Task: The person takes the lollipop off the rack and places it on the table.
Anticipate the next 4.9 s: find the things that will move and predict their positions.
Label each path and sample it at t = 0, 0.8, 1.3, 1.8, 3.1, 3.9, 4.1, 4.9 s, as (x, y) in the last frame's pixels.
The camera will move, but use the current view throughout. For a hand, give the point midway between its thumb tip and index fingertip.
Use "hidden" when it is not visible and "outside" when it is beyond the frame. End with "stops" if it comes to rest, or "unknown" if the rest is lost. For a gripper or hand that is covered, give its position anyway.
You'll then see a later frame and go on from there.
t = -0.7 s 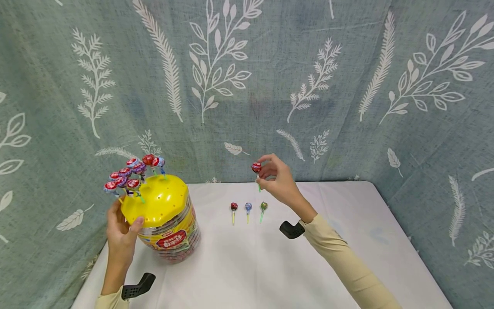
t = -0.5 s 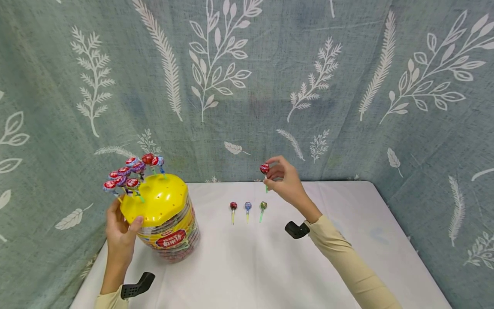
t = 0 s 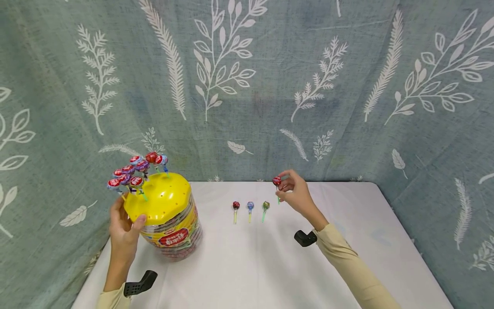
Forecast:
dark red lollipop with green stick: (277, 183) (282, 198) (281, 204) (279, 206) stops
right hand: (268, 184) (273, 199) (272, 204) (271, 206) (267, 183) (252, 172) (245, 170) (210, 166)

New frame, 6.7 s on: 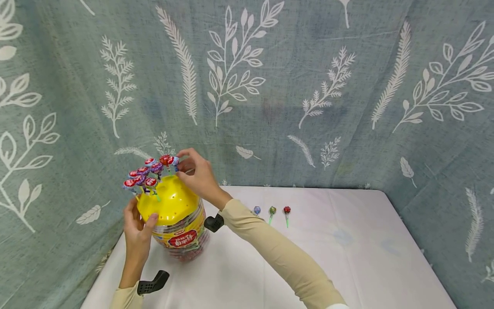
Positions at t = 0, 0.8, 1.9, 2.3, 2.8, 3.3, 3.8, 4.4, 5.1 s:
blue lollipop with green stick: (174, 162) (182, 154) (222, 160) (237, 161) (256, 166) (279, 173) (290, 184) (297, 195) (302, 205)
right hand: (168, 164) (176, 158) (215, 163) (230, 165) (249, 169) (269, 176) (281, 186) (288, 197) (294, 206)

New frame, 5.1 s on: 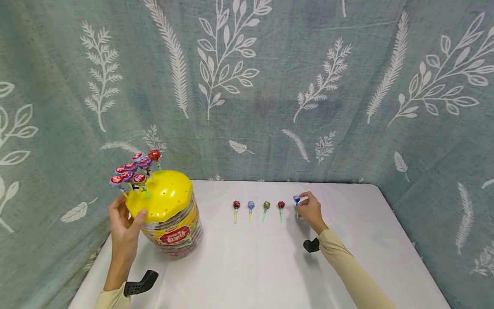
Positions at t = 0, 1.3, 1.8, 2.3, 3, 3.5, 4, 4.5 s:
blue lollipop with green stick: (296, 201) (291, 207) stops
right hand: (288, 202) (286, 201) (280, 189) (265, 177) (243, 168) (221, 163) (190, 163) (159, 163)

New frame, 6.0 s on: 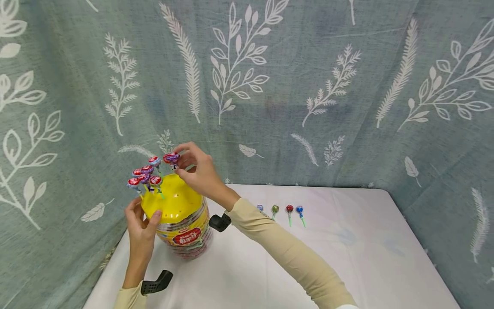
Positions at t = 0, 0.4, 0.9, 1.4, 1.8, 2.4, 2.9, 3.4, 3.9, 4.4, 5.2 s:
purple lollipop with yellow stick: (173, 160) (192, 159) (224, 158) (256, 165) (273, 173) (302, 184) (313, 193) (316, 203) (313, 208) (315, 209) (318, 209)
right hand: (167, 160) (186, 161) (216, 161) (247, 168) (264, 175) (293, 186) (303, 195) (307, 204) (305, 208) (306, 206) (281, 176)

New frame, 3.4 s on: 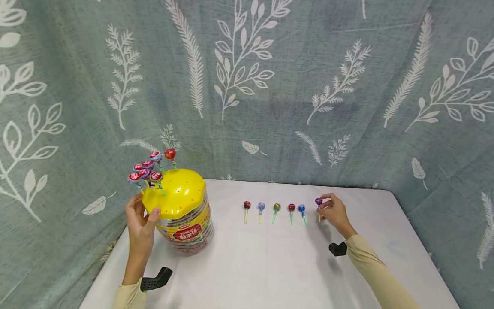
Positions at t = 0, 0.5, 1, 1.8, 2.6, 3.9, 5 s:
bright red lollipop with green stick: (171, 155) (171, 155) (171, 155) (171, 155) (171, 155) (171, 155) (177, 147)
right hand: (309, 203) (308, 208) (309, 205) (284, 174) (233, 162) (170, 155) (170, 149)

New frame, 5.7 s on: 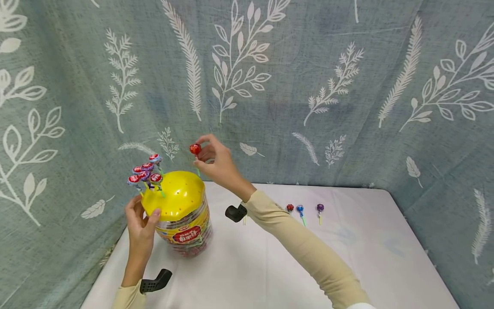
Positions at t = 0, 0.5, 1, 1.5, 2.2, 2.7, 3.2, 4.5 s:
bright red lollipop with green stick: (195, 151) (210, 163) (223, 178) (231, 195) (237, 215) (240, 230) (241, 233) (241, 235)
right hand: (187, 153) (201, 164) (213, 181) (223, 197) (228, 217) (230, 231) (234, 235) (222, 201)

